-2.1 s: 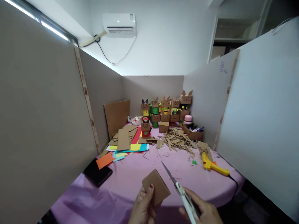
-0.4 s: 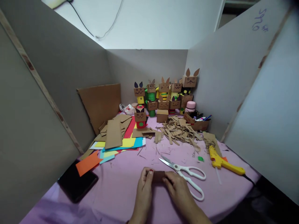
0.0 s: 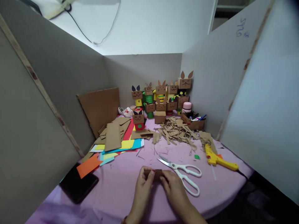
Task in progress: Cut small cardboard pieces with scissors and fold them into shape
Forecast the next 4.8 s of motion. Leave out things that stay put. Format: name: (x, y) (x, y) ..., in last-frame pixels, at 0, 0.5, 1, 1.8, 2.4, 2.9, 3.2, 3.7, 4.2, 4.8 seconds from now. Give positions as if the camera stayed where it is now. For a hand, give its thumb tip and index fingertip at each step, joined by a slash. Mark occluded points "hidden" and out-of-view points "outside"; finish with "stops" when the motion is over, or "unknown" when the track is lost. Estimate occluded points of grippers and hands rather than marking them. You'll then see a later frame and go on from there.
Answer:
small cardboard square: (155, 174) (155, 180) (153, 181) (154, 181) (154, 183) (155, 181) (156, 179) (155, 181) (156, 184) (159, 191)
left hand: (155, 170)/(154, 173) (149, 172)/(149, 172) (149, 173)/(148, 172) (153, 174)/(152, 173) (159, 188)/(147, 169) (156, 182)/(147, 166) (157, 183)/(144, 166) (150, 180)/(151, 177) (151, 183)/(153, 180) (153, 186)/(153, 179)
right hand: (163, 177)/(157, 177) (160, 174)/(156, 180) (158, 183)/(155, 182) (161, 181)/(160, 187) (163, 179)/(160, 183) (162, 180)/(159, 186) (161, 177)/(159, 183) (162, 182)/(159, 180) (161, 177)/(158, 184) (162, 184)/(162, 191)

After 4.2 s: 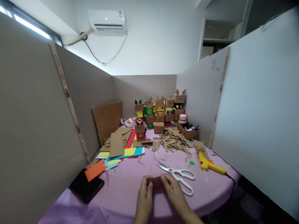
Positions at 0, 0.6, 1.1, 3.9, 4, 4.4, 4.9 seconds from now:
white-handled scissors: (174, 172) (174, 172) (174, 172) hidden (190, 201) (193, 208) (197, 212)
small cardboard square: (156, 183) (159, 188) (160, 193) (156, 201) (158, 205) (162, 212) (162, 215)
left hand: (153, 182)/(154, 180) (154, 183)/(154, 179) (160, 190)/(159, 182) (152, 197)/(154, 185) (156, 202)/(159, 195) (162, 211)/(168, 211) (165, 214)/(171, 208)
right hand: (161, 176)/(158, 183) (162, 181)/(162, 188) (165, 184)/(165, 192) unknown

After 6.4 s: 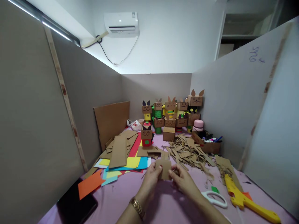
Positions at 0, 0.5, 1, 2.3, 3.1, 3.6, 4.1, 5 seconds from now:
small cardboard square: (163, 169) (164, 169) (157, 165) (162, 171) hidden hidden (151, 189) (164, 190)
small cardboard square: hidden hidden (175, 158) (166, 160) hidden hidden hidden hidden
larger cardboard rectangle: (144, 152) (144, 152) (144, 152) (144, 152) (145, 150) (143, 150) (136, 143) (157, 176)
left hand: (164, 164)/(165, 162) (158, 163)/(163, 164) (152, 161)/(154, 161) (158, 163)/(160, 162) (143, 152)/(138, 149) (140, 153)/(137, 154) (128, 144)/(128, 144) (153, 158)/(152, 150)
right hand: (169, 169)/(170, 172) (166, 167)/(170, 175) (178, 160)/(178, 163) (169, 164)/(168, 170) unknown

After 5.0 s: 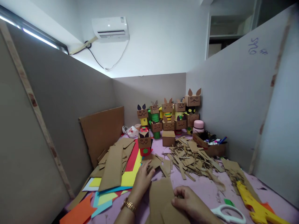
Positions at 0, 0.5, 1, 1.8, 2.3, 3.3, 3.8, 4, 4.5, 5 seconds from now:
small cardboard square: (172, 215) (171, 215) (171, 217) outside outside hidden hidden hidden hidden hidden
larger cardboard rectangle: (161, 195) (161, 196) (164, 197) (164, 207) (165, 207) (168, 206) (167, 215) (165, 217) (160, 221) (167, 222)
narrow cardboard offcut: (154, 163) (152, 158) (130, 164) (130, 164) (134, 165) (137, 169) stops
flat cardboard square piece: hidden (159, 163) (159, 163) (159, 163) (159, 163) (159, 172) (160, 177) stops
cardboard offcut with thin tail: hidden hidden hidden hidden hidden (126, 166) (126, 166) (123, 169) (117, 176) (113, 172)
left hand: (154, 171)/(153, 161) (150, 159)/(152, 160) (155, 164)/(154, 160) (153, 169)/(156, 163) (140, 165)/(138, 156) unknown
right hand: (171, 202)/(174, 200) (173, 208)/(169, 202) (174, 212)/(166, 205) (174, 221)/(167, 218) (173, 221)/(163, 215) (176, 222)/(170, 221) (178, 219)/(175, 217) unknown

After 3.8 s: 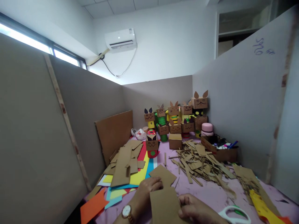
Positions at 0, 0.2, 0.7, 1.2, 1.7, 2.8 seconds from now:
larger cardboard rectangle: (165, 205) (163, 207) (159, 211) (165, 211) stops
cardboard offcut with thin tail: (134, 166) (132, 168) (126, 173) (123, 170) (178, 187) (174, 181)
left hand: (160, 186)/(163, 185) (136, 172)/(141, 163) (119, 170)/(121, 163) (117, 169)/(119, 161) (162, 168)/(162, 159) (161, 185)/(169, 181)

